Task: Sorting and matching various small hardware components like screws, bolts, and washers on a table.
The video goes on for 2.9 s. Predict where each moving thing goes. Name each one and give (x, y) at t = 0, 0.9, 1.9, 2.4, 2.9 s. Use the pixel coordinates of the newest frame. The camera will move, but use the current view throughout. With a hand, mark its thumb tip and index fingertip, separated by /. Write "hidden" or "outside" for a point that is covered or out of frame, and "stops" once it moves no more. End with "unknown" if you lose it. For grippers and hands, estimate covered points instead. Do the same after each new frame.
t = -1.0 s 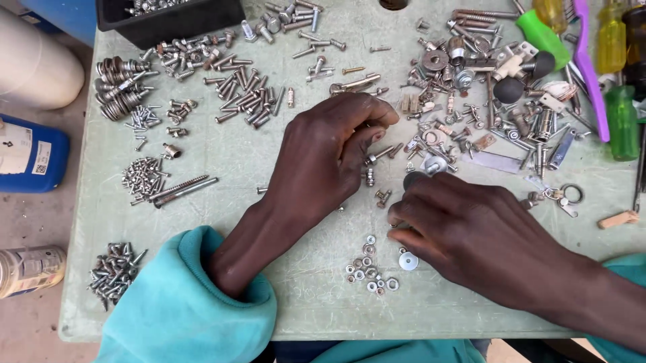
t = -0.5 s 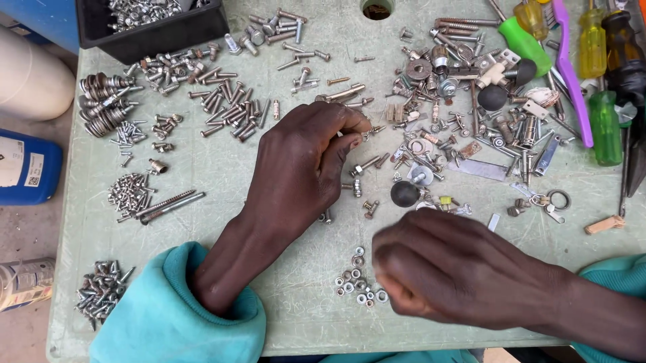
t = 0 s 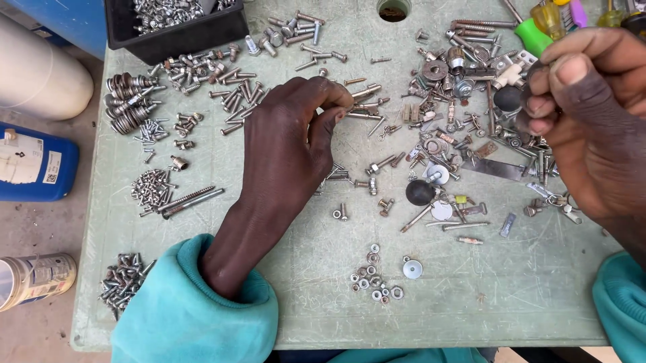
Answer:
small metal screw: (350, 111) (392, 129) (392, 129) hidden hidden
left hand: (336, 110)/(347, 110) (368, 137)/(378, 130) (361, 103)/(404, 102) (418, 100)/(420, 94) (418, 80)/(433, 84)
right hand: (564, 68)/(552, 63) (580, 42)/(576, 39) (575, 48)/(569, 41) (566, 49)/(560, 39) (575, 45)/(566, 35)

